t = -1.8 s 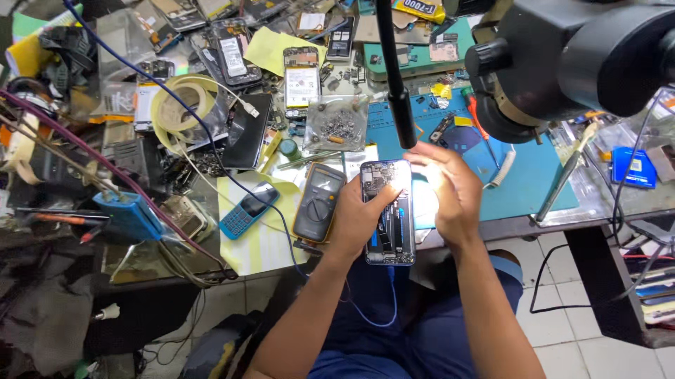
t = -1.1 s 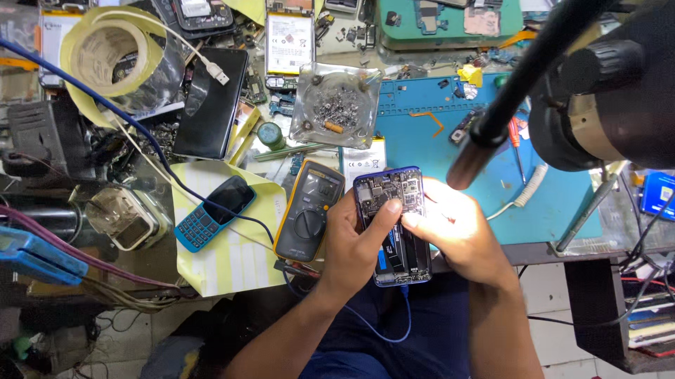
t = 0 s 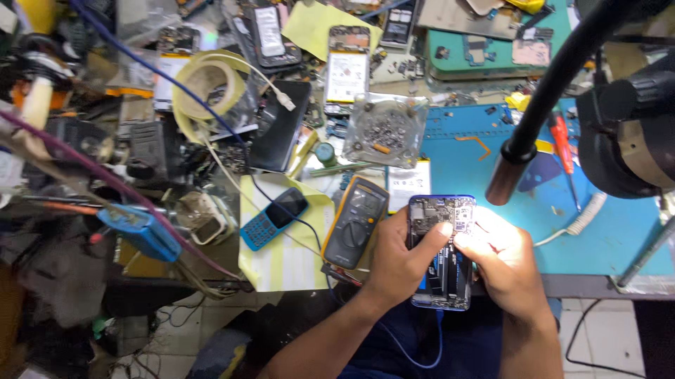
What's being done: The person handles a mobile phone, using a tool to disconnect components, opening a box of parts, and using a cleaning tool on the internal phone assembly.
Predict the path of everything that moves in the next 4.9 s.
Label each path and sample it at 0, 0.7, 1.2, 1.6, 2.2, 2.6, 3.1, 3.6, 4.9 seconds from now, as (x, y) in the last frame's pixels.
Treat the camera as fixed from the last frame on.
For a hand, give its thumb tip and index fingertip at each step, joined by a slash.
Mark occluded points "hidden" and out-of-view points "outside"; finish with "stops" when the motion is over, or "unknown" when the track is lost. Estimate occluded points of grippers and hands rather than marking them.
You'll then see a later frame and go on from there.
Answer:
left hand: (447, 224)/(452, 217) (447, 227)/(452, 221) (446, 228)/(448, 226) (446, 228)/(450, 222) (445, 229)/(449, 221) (444, 229)/(447, 223) (445, 229)/(446, 227) (445, 229)/(450, 222) (447, 234)/(447, 233)
right hand: (458, 237)/(446, 215) (457, 238)/(444, 216) (457, 240)/(442, 217) (456, 240)/(441, 215) (457, 240)/(443, 214) (457, 240)/(445, 214) (457, 240)/(444, 215) (458, 239)/(445, 213) (456, 242)/(448, 232)

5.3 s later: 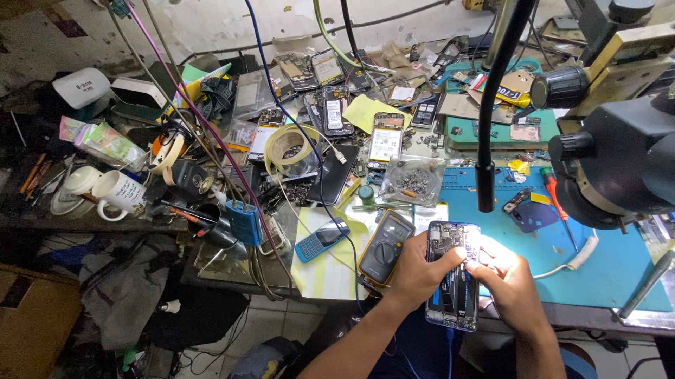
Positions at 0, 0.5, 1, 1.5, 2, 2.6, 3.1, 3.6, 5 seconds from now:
opened smartphone with exposed circuitry: (454, 276) (457, 277) (458, 277) (456, 265) (371, 237) (310, 240) (316, 237) (320, 242) (459, 250)
blue charging cable: (450, 350) (450, 350) (450, 350) (450, 350) (414, 289) (344, 295) (347, 295) (352, 300) (409, 282)
left hand: (459, 250)/(458, 250) (463, 252)/(465, 248) (464, 251)/(465, 246) (457, 237)/(453, 234) (370, 213)/(359, 205) (306, 221)/(299, 214) (314, 214)/(309, 208) (317, 215)/(313, 210) (473, 229)/(453, 204)
right hand: (468, 263)/(459, 251) (471, 266)/(461, 249) (470, 265)/(461, 250) (476, 252)/(477, 227) (410, 296)/(414, 283) (340, 292)/(357, 306) (340, 291)/(358, 310) (337, 293)/(351, 308) (538, 285)/(538, 270)

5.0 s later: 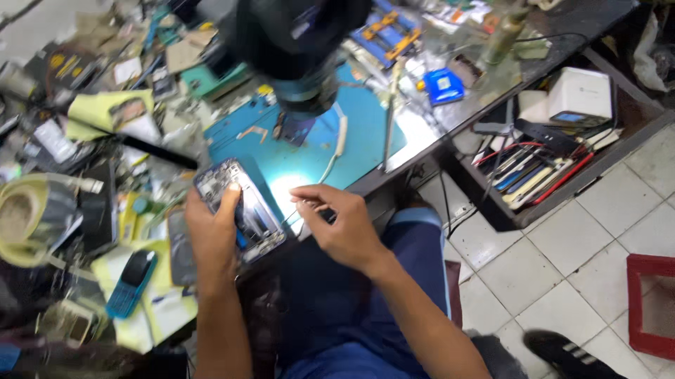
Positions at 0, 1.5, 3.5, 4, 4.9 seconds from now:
opened smartphone with exposed circuitry: (242, 211) (272, 171) (257, 181) stops
left hand: (234, 186)/(208, 173) (267, 152)/(264, 150) (98, 106)/(94, 98) (97, 91)/(88, 82) (91, 70)/(66, 43)
right hand: (292, 205)/(286, 193) (301, 157)/(268, 161) (263, 192)/(263, 167) unknown

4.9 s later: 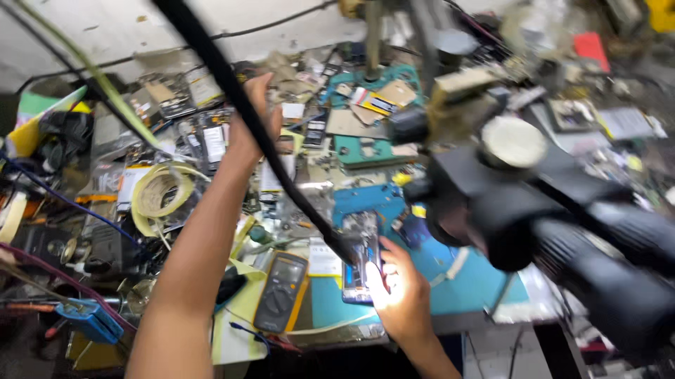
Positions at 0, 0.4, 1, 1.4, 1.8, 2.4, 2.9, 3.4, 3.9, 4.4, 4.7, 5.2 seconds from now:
tiny metal component: hidden (294, 248) (427, 289) (480, 303) (468, 298) (477, 293) (490, 326) outside (652, 346) hidden hidden hidden
left hand: (278, 107)/(274, 83) (319, 242)/(316, 214) (410, 286)/(409, 268) (463, 304)/(462, 297) (455, 297)/(457, 296) (455, 298)/(459, 294) (470, 320)/(475, 312) outside (634, 346)/(640, 349) outside outside outside
right hand: (369, 269)/(379, 242) (377, 277)/(385, 271) (450, 301)/(448, 284) (496, 302)/(496, 288) (485, 299)/(487, 288) (501, 296)/(499, 288) (504, 343)/(507, 331) outside outside/(664, 344) outside outside outside

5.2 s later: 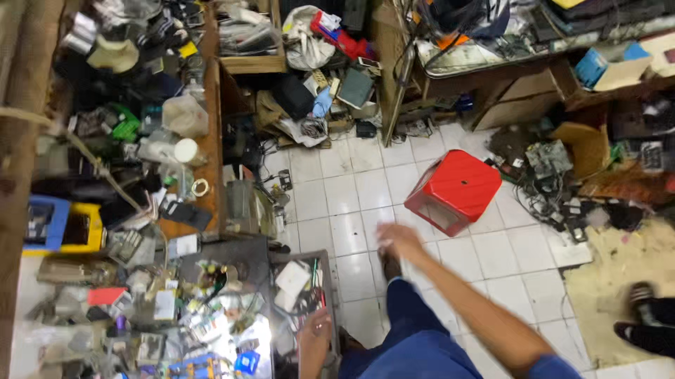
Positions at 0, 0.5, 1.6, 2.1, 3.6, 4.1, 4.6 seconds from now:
orange cardboard box: hidden (444, 64) (520, 35) (318, 201) outside outside outside
left hand: (328, 320)/(328, 310) (366, 212)/(364, 215) (393, 139)/(390, 139) (351, 193)/(308, 186) (275, 378)/(270, 365) outside outside
right hand: (383, 231)/(379, 229) (450, 61)/(455, 68) (503, 52)/(508, 48) (343, 218)/(343, 213) unknown

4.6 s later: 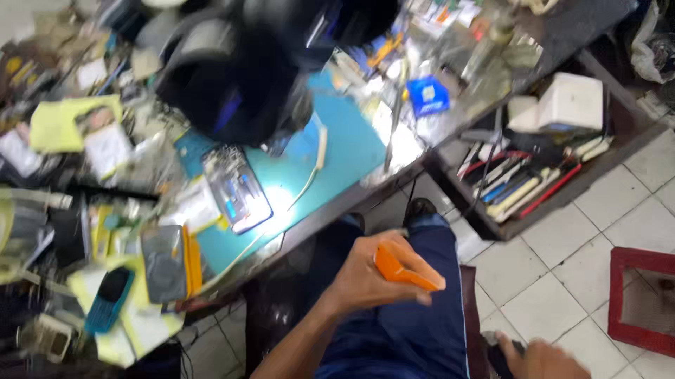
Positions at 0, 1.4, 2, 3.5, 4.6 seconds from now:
opened smartphone with exposed circuitry: (236, 187) (236, 187) (236, 187) (226, 189) (262, 182)
orange cardboard box: (407, 266) (252, 301) (235, 311) (215, 299) (209, 316)
left hand: (433, 302)/(434, 269) (277, 316)/(253, 289) (259, 316)/(256, 300) (239, 307)/(238, 290) (229, 327)/(229, 301)
right hand: (497, 329)/(532, 363) (244, 328)/(232, 323) (229, 231)/(234, 197) (213, 214)/(221, 161) (233, 218)/(255, 167)

